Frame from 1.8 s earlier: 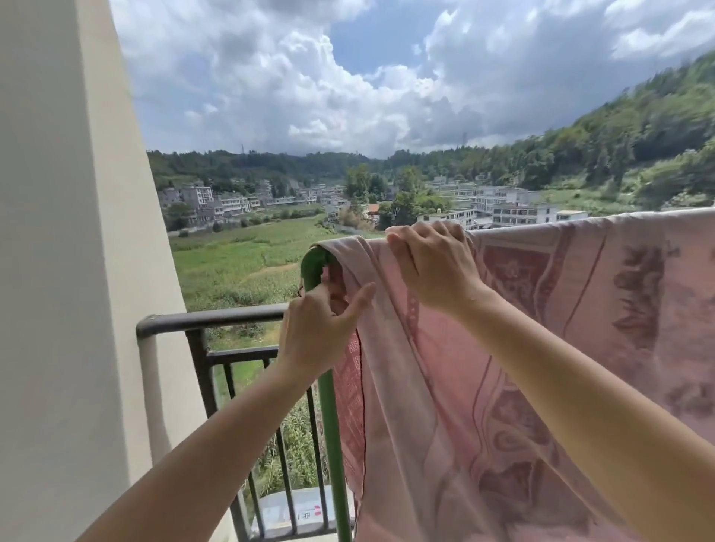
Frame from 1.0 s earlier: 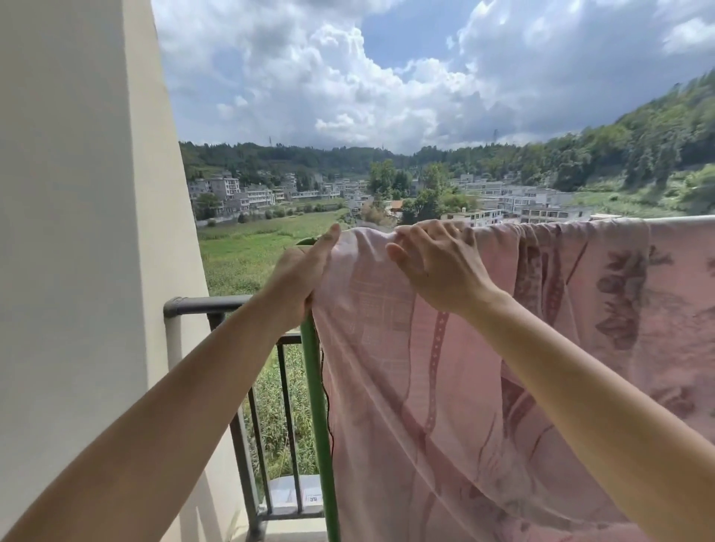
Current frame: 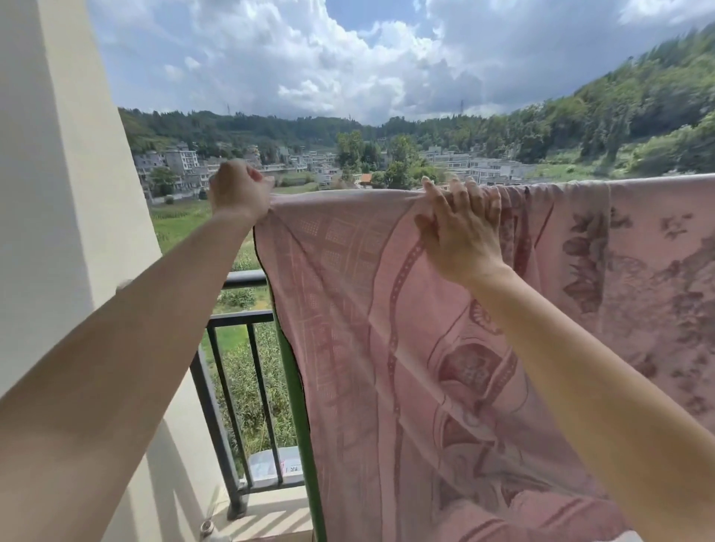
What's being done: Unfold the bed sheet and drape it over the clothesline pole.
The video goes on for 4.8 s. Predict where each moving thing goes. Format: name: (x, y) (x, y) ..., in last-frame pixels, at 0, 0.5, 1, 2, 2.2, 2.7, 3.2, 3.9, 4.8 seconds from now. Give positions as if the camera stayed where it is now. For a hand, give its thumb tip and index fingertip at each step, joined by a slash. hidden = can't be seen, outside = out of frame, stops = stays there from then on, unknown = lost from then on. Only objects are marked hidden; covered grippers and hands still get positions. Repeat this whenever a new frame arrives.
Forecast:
pink floral bed sheet: (492, 358) (484, 352) (464, 346) (485, 342) (483, 356) (470, 380) (445, 362) (420, 355) (427, 359)
left hand: (263, 175)/(254, 174) (328, 359)/(297, 342) (296, 387)/(302, 374) (295, 366)/(304, 376) (267, 319)/(288, 349) (270, 235)/(296, 236) (280, 203)/(281, 209) (234, 178)/(234, 165) (247, 232)/(247, 235)
right hand: (421, 216)/(429, 181) (372, 392)/(384, 349) (331, 436)/(355, 403) (423, 429)/(447, 423) (385, 406)/(399, 392) (311, 322)/(329, 308) (277, 288)/(301, 278) (261, 270)/(276, 259) (319, 204)/(332, 200)

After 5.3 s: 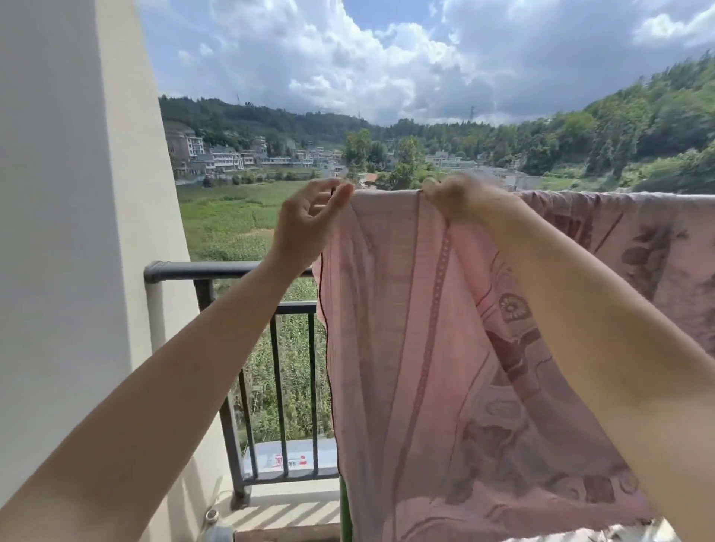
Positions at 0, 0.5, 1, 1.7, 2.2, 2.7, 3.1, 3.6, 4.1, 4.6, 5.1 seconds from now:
pink floral bed sheet: (503, 363) (526, 364) (527, 366) (575, 372) (612, 365) (659, 321) (676, 340) (697, 343) outside outside outside
left hand: (344, 190)/(344, 203) (384, 144)/(372, 153) (442, 162)/(415, 170) (436, 177)/(385, 221) (653, 211)/(618, 184) (677, 138)/(660, 141) outside/(708, 150) outside outside outside outside
right hand: (424, 180)/(443, 210) (478, 178)/(491, 219) (529, 194)/(537, 219) (649, 180)/(648, 213) outside outside outside outside outside outside outside

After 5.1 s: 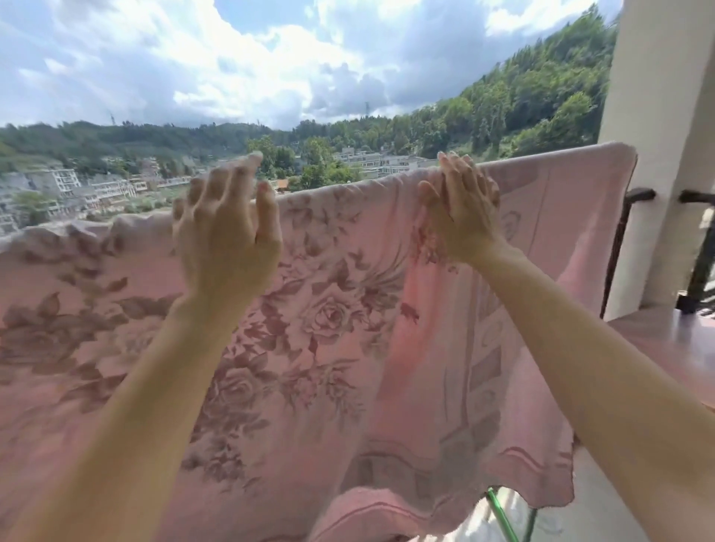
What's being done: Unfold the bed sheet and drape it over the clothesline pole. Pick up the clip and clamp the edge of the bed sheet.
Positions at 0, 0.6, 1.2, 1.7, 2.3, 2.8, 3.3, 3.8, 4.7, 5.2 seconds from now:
pink floral bed sheet: (302, 363) (367, 342) (418, 305) (439, 304) (544, 398) (544, 398) (544, 398) (544, 398) (486, 308) (516, 289)
pale gray clothes clip: hidden hidden hidden hidden outside outside outside outside (602, 172) (625, 181)
left hand: (262, 181)/(249, 148) (507, 181)/(480, 165) (597, 140)/(570, 158) (642, 129)/(616, 139) (688, 184)/(666, 170) outside outside (713, 355)/(697, 343) (660, 169)/(607, 152) (640, 173)/(626, 173)
right hand: (425, 183)/(442, 157) (562, 185)/(556, 155) (619, 142)/(605, 151) (669, 105)/(669, 119) outside outside outside outside (646, 170)/(618, 172) (669, 175)/(655, 177)

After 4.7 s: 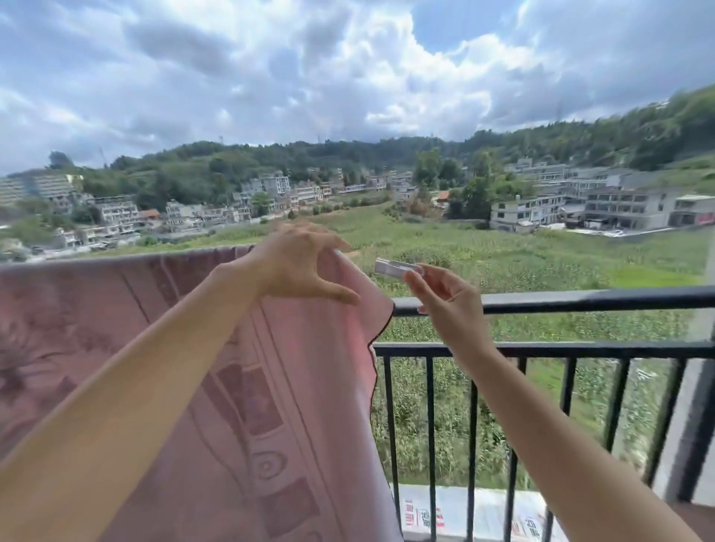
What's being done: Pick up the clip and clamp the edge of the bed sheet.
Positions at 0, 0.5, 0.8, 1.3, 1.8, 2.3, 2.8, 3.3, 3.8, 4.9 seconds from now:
pink floral bed sheet: (201, 408) (243, 397) (263, 393) (250, 398) (317, 379) stops
pale gray clothes clip: (398, 269) (443, 288) (426, 300) (388, 304) (363, 308) (363, 308) (363, 308) (363, 308) (363, 308) hidden
pale gray clothes clip: outside outside outside outside outside outside outside outside outside (427, 494)
left hand: (362, 293)/(353, 246) (395, 287)/(385, 281) (418, 267)/(426, 262) (409, 248)/(430, 246) (530, 345)/(516, 303) outside outside outside outside outside
right hand: (408, 283)/(410, 274) (464, 298)/(460, 294) (453, 303)/(447, 298) (410, 299)/(403, 284) (596, 365)/(623, 338) outside outside outside outside (428, 503)/(432, 500)

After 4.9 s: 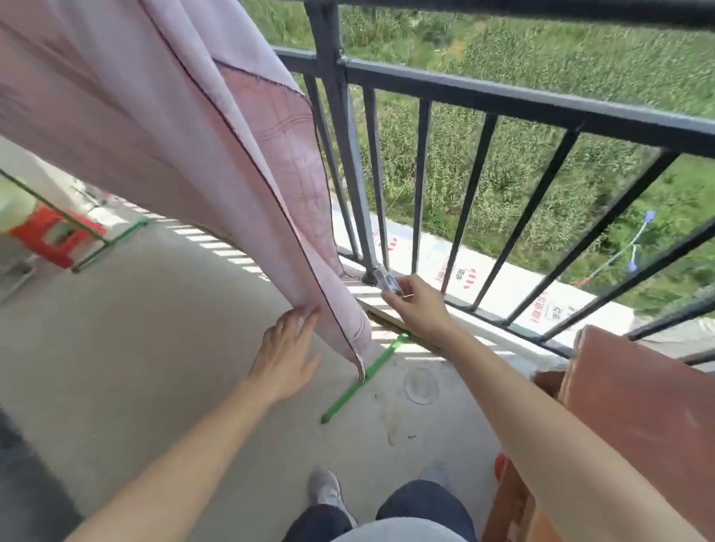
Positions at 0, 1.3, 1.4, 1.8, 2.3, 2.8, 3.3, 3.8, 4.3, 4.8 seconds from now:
pink floral bed sheet: (190, 134) (248, 215) (252, 216) (243, 209) (271, 241) (255, 239) (292, 235) (279, 241) (292, 273) (302, 258)
pale gray clothes clip: (390, 283) (400, 312) (402, 315) (392, 319) (419, 332) (408, 334) (429, 340) (418, 350) (410, 375) (405, 354)
left hand: (317, 356)/(315, 309) (339, 270)/(344, 265) (345, 271)/(353, 268) (336, 272)/(337, 268) (369, 329)/(359, 304) (328, 315)/(344, 306) (382, 301)/(398, 298) (340, 299)/(342, 295) (343, 318)/(347, 313) (378, 330)/(375, 326)
right hand: (385, 292)/(396, 289) (414, 314)/(419, 312) (415, 316)/(420, 315) (408, 323)/(413, 320) (431, 335)/(436, 335) (417, 341)/(424, 338) (435, 353)/(442, 345) (425, 357)/(430, 351) (422, 376)/(424, 372) (412, 364)/(425, 350)

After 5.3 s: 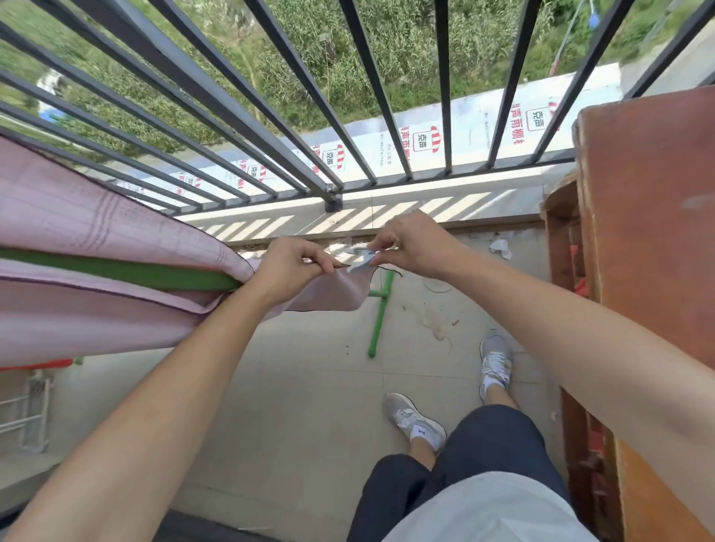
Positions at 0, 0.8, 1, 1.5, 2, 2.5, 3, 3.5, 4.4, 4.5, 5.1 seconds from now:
pink floral bed sheet: (112, 268) outside stops
pale gray clothes clip: (362, 258) (334, 270) (328, 273) (328, 273) (328, 273) (328, 273) hidden hidden hidden hidden hidden
pale gray clothes clip: hidden hidden outside outside outside (217, 362) outside outside outside outside outside
left hand: (321, 268)/(329, 275) (381, 245)/(356, 206) (469, 307)/(452, 255) (664, 530)/(689, 463) (617, 433)/(606, 376) (132, 456)/(138, 409) outside outside outside outside outside
right hand: (371, 258)/(372, 245) (442, 284)/(456, 229) (548, 352)/(576, 303) outside outside (193, 395)/(191, 373) outside outside outside outside outside

